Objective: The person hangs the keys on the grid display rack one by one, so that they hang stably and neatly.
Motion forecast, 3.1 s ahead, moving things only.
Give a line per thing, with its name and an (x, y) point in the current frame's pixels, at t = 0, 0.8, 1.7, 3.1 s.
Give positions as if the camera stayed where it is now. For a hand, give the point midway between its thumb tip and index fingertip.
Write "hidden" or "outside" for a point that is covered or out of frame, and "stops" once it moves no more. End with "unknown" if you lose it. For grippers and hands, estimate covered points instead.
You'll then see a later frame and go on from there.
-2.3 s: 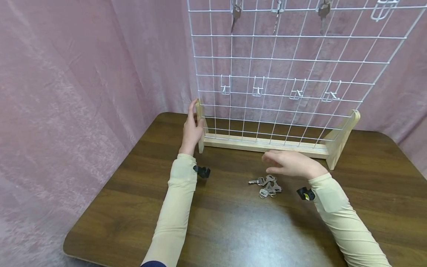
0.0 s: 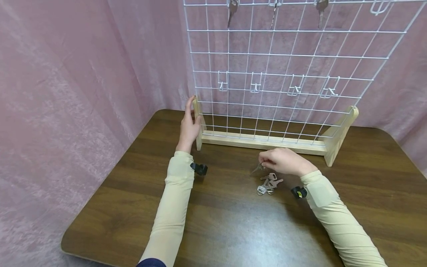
silver key with ring: (258, 168) (274, 143) (283, 142) (304, 120)
right hand: (261, 163) (277, 140) (281, 138) (302, 111)

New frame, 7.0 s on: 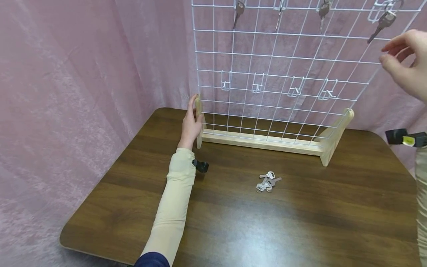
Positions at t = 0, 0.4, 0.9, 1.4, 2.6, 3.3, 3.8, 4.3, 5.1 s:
silver key with ring: (268, 175) (268, 175) (268, 175) (268, 175) (265, 173) (269, 161) (267, 156) (267, 151) (278, 142)

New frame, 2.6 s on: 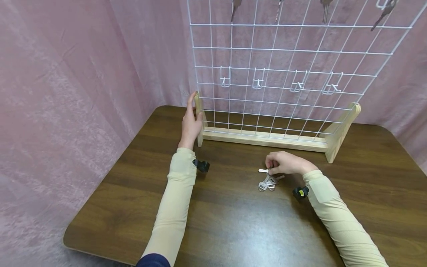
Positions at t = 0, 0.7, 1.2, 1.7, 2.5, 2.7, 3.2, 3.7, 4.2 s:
silver key with ring: (267, 171) (271, 160) (268, 154) (269, 149) (280, 140) (279, 140) (278, 139) (268, 124) (255, 108)
right hand: (267, 171) (268, 159) (268, 152) (269, 148) (279, 132) (280, 131) (279, 130) (267, 115) (253, 100)

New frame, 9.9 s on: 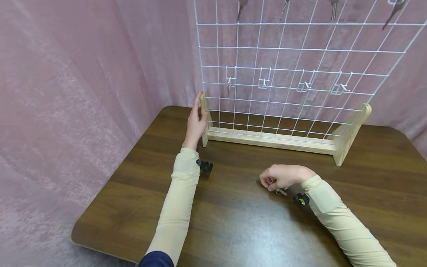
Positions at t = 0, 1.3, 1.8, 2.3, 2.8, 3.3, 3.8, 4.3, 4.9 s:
silver key with ring: (269, 184) (270, 160) (271, 152) (269, 128) (266, 107) (266, 91) (262, 93) stops
right hand: (267, 189) (269, 155) (271, 144) (267, 120) (268, 97) (265, 83) (268, 96) (265, 150) (270, 177)

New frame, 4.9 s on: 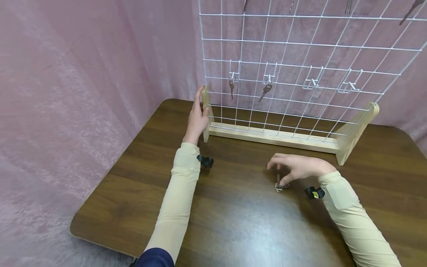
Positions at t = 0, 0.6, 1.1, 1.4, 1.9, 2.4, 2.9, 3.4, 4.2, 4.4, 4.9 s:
silver key with ring: (287, 185) (287, 185) (287, 185) (287, 185) (293, 185) (291, 185) (292, 178) (297, 166) (300, 145) (303, 143) (317, 112)
right hand: (271, 176) (274, 181) (277, 180) (276, 179) (282, 181) (289, 180) (288, 169) (295, 157) (299, 138) (301, 134) (317, 99)

